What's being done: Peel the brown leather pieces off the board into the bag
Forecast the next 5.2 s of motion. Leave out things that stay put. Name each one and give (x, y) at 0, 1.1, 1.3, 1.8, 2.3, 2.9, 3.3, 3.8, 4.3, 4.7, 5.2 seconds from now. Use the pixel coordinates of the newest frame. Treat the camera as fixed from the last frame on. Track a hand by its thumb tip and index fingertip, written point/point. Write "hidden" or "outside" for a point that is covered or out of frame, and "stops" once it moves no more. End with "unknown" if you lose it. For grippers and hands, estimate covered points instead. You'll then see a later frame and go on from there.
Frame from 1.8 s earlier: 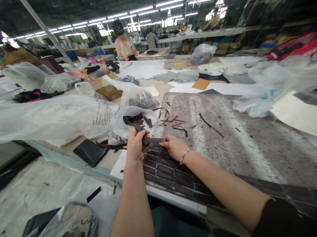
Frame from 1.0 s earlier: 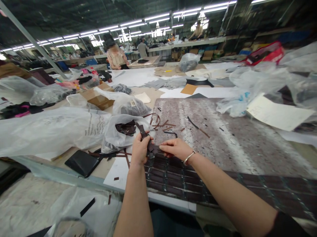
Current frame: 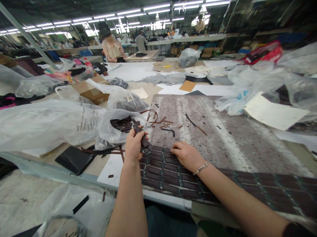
bunch of brown leather pieces: (141, 135) (149, 137) (151, 138) (147, 138) (148, 138) (148, 137) (148, 137) (148, 137) (149, 137) (148, 137) (152, 137)
left hand: (145, 131)/(142, 127) (154, 132)/(151, 128) (155, 132)/(153, 128) (151, 132)/(149, 128) (151, 132)/(149, 128) (152, 132)/(150, 128) (152, 133)/(150, 128) (153, 132)/(151, 128) (153, 133)/(151, 128) (153, 132)/(151, 128) (156, 133)/(154, 128)

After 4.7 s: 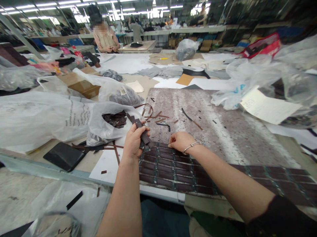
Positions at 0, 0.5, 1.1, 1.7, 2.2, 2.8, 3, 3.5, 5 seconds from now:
bunch of brown leather pieces: (142, 132) (146, 131) (173, 135) (180, 152) (164, 138) (170, 142) (171, 142) (172, 143) (187, 145)
brown leather strip: hidden hidden (181, 149) (197, 146) (190, 144) (182, 147) (183, 148) (184, 148) hidden
left hand: (146, 127)/(145, 122) (150, 127)/(148, 123) (178, 127)/(173, 123) (189, 142)/(183, 140) (174, 137)/(168, 132) (175, 146)/(175, 143) (177, 147)/(176, 143) (178, 148)/(177, 144) (194, 151)/(193, 147)
right hand: (170, 146)/(171, 145) (166, 149)/(163, 146) (182, 147)/(180, 146) (207, 149)/(201, 148) (194, 145)/(191, 143) (186, 146)/(184, 145) (185, 146)/(184, 145) (190, 150)/(184, 149) (205, 155)/(204, 159)

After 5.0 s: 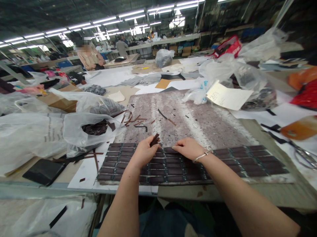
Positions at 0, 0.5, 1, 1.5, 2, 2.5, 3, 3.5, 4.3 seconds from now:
bunch of brown leather pieces: (155, 140) (157, 143) (158, 144) (159, 143) (165, 144) (159, 141) hidden hidden hidden
left hand: (160, 145)/(161, 141) (161, 148)/(162, 146) (163, 149)/(163, 148) (162, 148)/(162, 148) (173, 148)/(173, 150) (168, 144)/(167, 143) (156, 146)/(161, 143) (155, 152)/(162, 147) (157, 152)/(163, 148)
right hand: (174, 147)/(175, 151) (173, 147)/(175, 151) (173, 148)/(176, 150) (171, 154)/(169, 154) (173, 141)/(170, 135) (177, 142)/(177, 142) (175, 140)/(175, 141) (174, 142)/(174, 143) (174, 145)/(172, 147)

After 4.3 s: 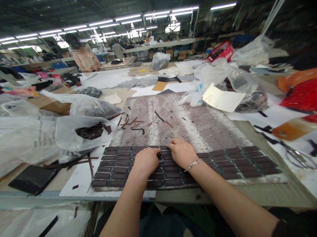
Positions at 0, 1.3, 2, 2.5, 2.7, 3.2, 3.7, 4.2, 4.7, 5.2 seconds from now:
brown leather strip: hidden hidden hidden hidden hidden hidden hidden (174, 151) (182, 139) (184, 144)
left hand: (154, 155)/(160, 151) (177, 146)/(178, 145) (166, 154)/(173, 154) (167, 157)/(176, 152) (170, 157)/(177, 153) (170, 157)/(177, 154) (171, 141)/(171, 133) (168, 138)/(168, 134) (178, 141)/(174, 135) (168, 142)/(171, 139)
right hand: (171, 148)/(169, 149) (186, 146)/(184, 145) (185, 148)/(181, 149) (185, 149)/(179, 150) (184, 148)/(181, 150) (189, 155)/(187, 157) (184, 148)/(180, 142) (174, 156)/(170, 151) (190, 136)/(186, 140) (188, 142)/(186, 144)

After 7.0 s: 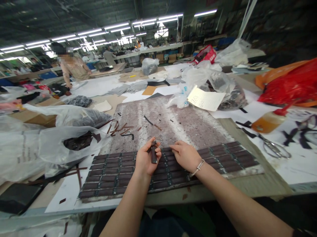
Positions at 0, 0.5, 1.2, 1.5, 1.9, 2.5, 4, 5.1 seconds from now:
bunch of brown leather pieces: (154, 153) (157, 147) hidden hidden hidden hidden hidden hidden
brown leather strip: hidden (162, 151) (187, 145) (185, 150) (184, 151) (187, 150) hidden hidden
left hand: (153, 143)/(155, 138) (159, 146)/(153, 137) (173, 151)/(173, 154) (173, 158)/(176, 152) (173, 158)/(176, 152) (173, 160)/(180, 152) (171, 155)/(176, 149) (172, 156)/(178, 148)
right hand: (174, 149)/(168, 148) (163, 156)/(163, 150) (192, 143)/(196, 151) (188, 148)/(193, 155) (187, 148)/(191, 154) (195, 149)/(191, 151) (190, 142)/(192, 150) (194, 146)/(187, 145)

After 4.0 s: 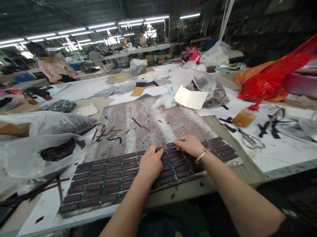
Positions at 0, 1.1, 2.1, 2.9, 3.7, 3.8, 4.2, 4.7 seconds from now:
brown leather strip: hidden hidden (166, 142) (188, 144) stops
left hand: (159, 156)/(164, 150) (160, 157)/(166, 149) (161, 146)/(159, 138) (182, 163)/(179, 151) (184, 161)/(184, 150) (186, 161)/(185, 150) stops
right hand: (176, 142)/(179, 149) (180, 145)/(175, 145) (173, 141)/(171, 144) (192, 142)/(194, 147) (189, 143)/(190, 146) (189, 143)/(190, 145) (189, 144)/(192, 141) (189, 145)/(189, 145)

